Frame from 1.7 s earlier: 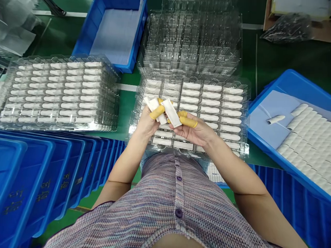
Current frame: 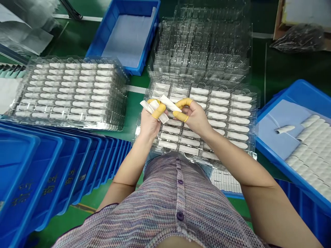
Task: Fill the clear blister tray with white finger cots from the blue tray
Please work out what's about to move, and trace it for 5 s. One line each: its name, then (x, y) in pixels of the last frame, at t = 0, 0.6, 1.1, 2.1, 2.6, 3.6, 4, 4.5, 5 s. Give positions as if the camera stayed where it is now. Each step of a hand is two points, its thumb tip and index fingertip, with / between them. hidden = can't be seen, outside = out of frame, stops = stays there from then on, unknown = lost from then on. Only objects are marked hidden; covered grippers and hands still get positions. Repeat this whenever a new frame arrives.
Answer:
white finger cot: (170, 104) (168, 109) (170, 105) (177, 94) hidden hidden hidden (178, 95) (178, 95)
white finger cot: hidden hidden (154, 108) (151, 106) (164, 104) (164, 108) (163, 109) (183, 83) (178, 88)
white finger cot: (148, 108) (147, 101) (144, 100) (138, 109) (146, 107) (147, 106) (146, 107) (151, 106) (151, 107)
left hand: (167, 103)/(160, 104) (170, 102)/(163, 101) (160, 94)/(156, 96) (154, 100)/(147, 96) (164, 104)/(159, 101) (161, 99)/(164, 90) (160, 101)/(164, 91) (151, 98)/(149, 102) (151, 104)/(151, 106)
right hand: (171, 112)/(176, 108) (172, 112)/(170, 111) (169, 109)/(166, 110) (185, 94)/(181, 93) (164, 115)/(168, 110) (168, 113)/(165, 111) (165, 118)/(163, 115) (190, 88)/(186, 82) (177, 92)/(172, 92)

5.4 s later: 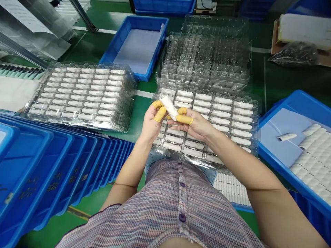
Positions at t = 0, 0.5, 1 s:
white finger cot: (170, 108) (167, 109) (160, 129)
left hand: (166, 107)/(166, 103) (165, 104)/(169, 97) (132, 99)/(135, 95)
right hand: (171, 117)/(175, 116) (172, 118)/(172, 115) (165, 134)/(168, 128)

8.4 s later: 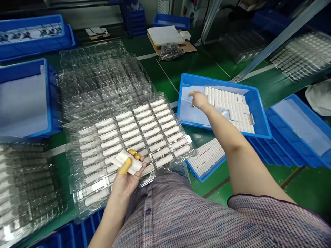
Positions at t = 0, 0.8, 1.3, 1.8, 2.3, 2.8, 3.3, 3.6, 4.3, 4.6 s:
bunch of white finger cots: (127, 163) (111, 161) (104, 162) (107, 141) (102, 154) (107, 153) (115, 153) (124, 127) (108, 160) (89, 170)
white finger cot: (198, 99) (198, 99) (188, 85) (72, 152) hidden hidden hidden hidden hidden hidden
left hand: (132, 158)/(131, 152) (124, 156)/(120, 149) (116, 157)/(114, 151) (118, 144)/(113, 131) (115, 152)/(108, 142) (120, 152)/(115, 143) (93, 153)/(124, 140) (84, 146)/(116, 143) (114, 162)/(117, 150) (92, 173)/(102, 153)
right hand: (191, 100)/(187, 96) (193, 98)/(193, 97) (185, 86)/(186, 89) (123, 138)/(116, 130) (115, 148)/(105, 148) (111, 154)/(100, 140) (98, 142)/(105, 142) (103, 122)/(106, 129) (87, 151)/(93, 145) (109, 183)/(79, 159)

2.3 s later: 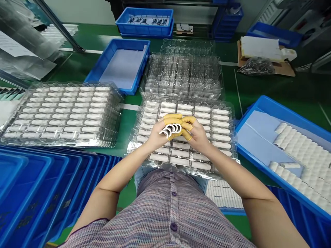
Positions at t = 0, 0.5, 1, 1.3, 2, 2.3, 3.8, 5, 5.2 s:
bunch of white finger cots: (171, 130) (173, 131) (179, 135) (191, 118) (168, 136) (154, 134) (138, 131) (104, 138) (108, 139)
white finger cot: hidden hidden hidden hidden hidden hidden (154, 141) (139, 146) (139, 146)
white finger cot: hidden hidden hidden hidden hidden hidden hidden (112, 133) (119, 134)
left hand: (184, 134)/(182, 123) (184, 136)/(182, 126) (175, 125)/(186, 129) (168, 116)/(182, 128) (177, 141)/(175, 132) (161, 138)/(164, 128) (155, 134)/(148, 133) (110, 135)/(108, 132) (115, 137)/(113, 129)
right hand: (180, 130)/(173, 126) (186, 134)/(184, 119) (175, 119)/(175, 122) (177, 106)/(179, 113) (161, 120)/(161, 118) (161, 153)/(156, 123) (156, 148)/(157, 146) (145, 148)/(145, 147) (143, 147)/(145, 148)

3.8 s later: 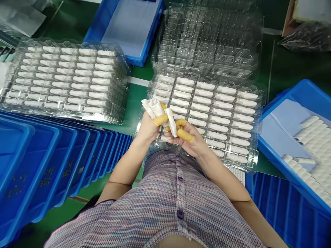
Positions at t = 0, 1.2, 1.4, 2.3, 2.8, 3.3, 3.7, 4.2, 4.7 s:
bunch of white finger cots: (154, 109) (114, 113) (117, 115) (128, 112) (116, 112) (120, 112) (131, 116) (127, 114) (120, 112)
white finger cot: (171, 122) (148, 126) stops
white finger cot: hidden (123, 108) (131, 111) (147, 118) (156, 116) (153, 118) stops
white finger cot: hidden hidden hidden hidden (121, 109) (127, 107) (144, 111) (147, 114) (158, 107)
left hand: (175, 114)/(163, 112) (120, 110)/(117, 107) (127, 113)/(123, 104) (139, 114)/(144, 105) (120, 105)/(124, 103) (127, 108)/(128, 105) (143, 114)/(146, 110) (142, 110)/(140, 111) (124, 103)/(127, 102)
right hand: (176, 130)/(174, 128) (156, 129)/(155, 128) (154, 127)/(156, 129) (155, 121)/(156, 122) (161, 120)/(160, 116) (159, 120)/(158, 122) (149, 118)/(153, 120) (154, 118)/(158, 118) (163, 113)/(164, 108)

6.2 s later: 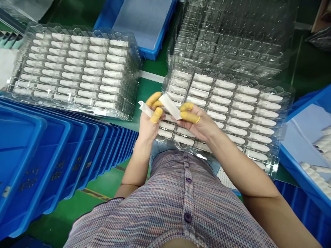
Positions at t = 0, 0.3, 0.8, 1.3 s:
white finger cot: (170, 107) (174, 101) stops
white finger cot: (147, 110) (147, 105) (154, 108) (163, 112)
left hand: (159, 108)/(158, 96) (147, 104)/(143, 105) (150, 105)/(152, 101) (162, 109)/(165, 98)
right hand: (177, 113)/(181, 110) (181, 104)/(178, 100) (166, 114)/(167, 113) (171, 122)/(175, 116)

